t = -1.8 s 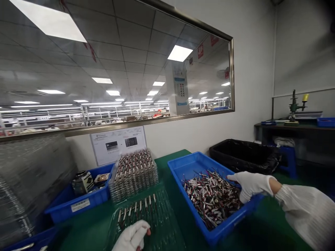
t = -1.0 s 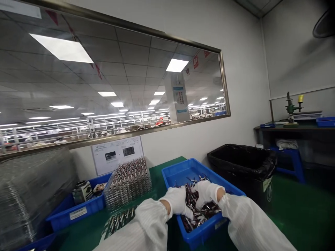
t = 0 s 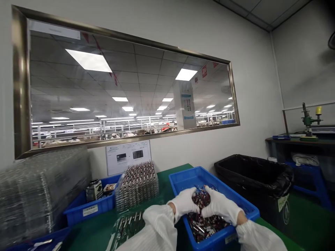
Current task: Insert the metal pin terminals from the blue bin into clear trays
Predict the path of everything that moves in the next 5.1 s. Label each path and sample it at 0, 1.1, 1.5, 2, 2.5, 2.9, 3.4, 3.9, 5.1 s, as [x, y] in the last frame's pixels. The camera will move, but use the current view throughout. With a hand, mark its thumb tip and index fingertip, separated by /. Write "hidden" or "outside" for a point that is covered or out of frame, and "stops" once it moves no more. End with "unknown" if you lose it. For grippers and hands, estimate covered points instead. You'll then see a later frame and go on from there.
bunch of metal pin terminals with wires: [201, 199] [197, 193] [202, 199] [199, 195] [198, 190] [199, 184] [199, 182] [182, 167] [205, 181]
left hand: [199, 214]/[198, 192] [192, 199]/[198, 192] [194, 214]/[192, 190] [197, 199]/[205, 194] [204, 207]/[200, 186] [204, 186]/[204, 183] [199, 169]/[200, 173] [183, 161]/[185, 163] [207, 169]/[206, 170]

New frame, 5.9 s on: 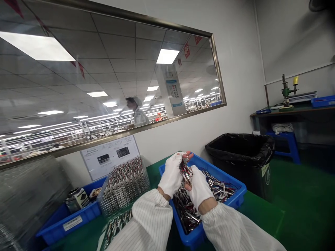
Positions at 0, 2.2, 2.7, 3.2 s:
left hand: [182, 154]/[186, 157] [182, 155]/[187, 158] [179, 147]/[182, 151] [189, 168]/[185, 165]

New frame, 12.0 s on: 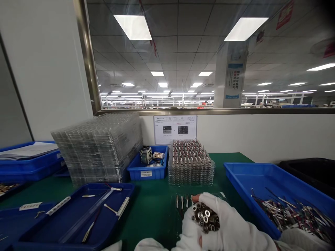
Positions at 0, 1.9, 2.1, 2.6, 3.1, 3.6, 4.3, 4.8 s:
bunch of metal pin terminals with wires: [205, 218] [211, 227] [208, 228] [202, 223] [206, 212] [212, 217] [220, 226] [226, 234]
right hand: [201, 213]/[193, 200] [193, 216]/[189, 216] [194, 213]/[187, 209] [191, 208]/[186, 204] [225, 181]/[210, 187] [218, 188]/[211, 190] [216, 202]/[208, 198] [215, 208]/[205, 207]

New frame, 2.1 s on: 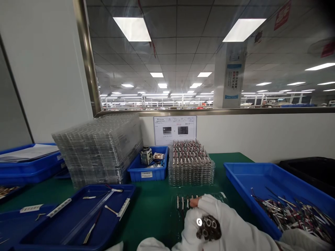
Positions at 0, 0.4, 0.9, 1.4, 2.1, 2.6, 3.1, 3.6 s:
bunch of metal pin terminals with wires: [209, 228] [203, 223] [207, 212] [212, 216] [221, 226] [226, 233] [230, 235] [230, 239]
right hand: [194, 213]/[188, 209] [191, 208]/[186, 204] [225, 180]/[210, 187] [218, 188]/[212, 190] [216, 202]/[209, 198] [216, 207]/[205, 206] [216, 204]/[204, 211] [213, 219]/[204, 218]

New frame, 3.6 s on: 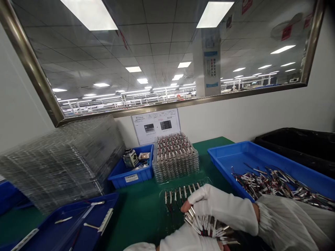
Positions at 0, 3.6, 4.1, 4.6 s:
bunch of metal pin terminals with wires: [206, 227] hidden [178, 195] [171, 191]
single metal pin terminal with wires: hidden [195, 201] [195, 185] [213, 171]
right hand: [190, 212]/[183, 213] [194, 204]/[189, 202] [196, 190]/[194, 189] [216, 177]/[212, 176]

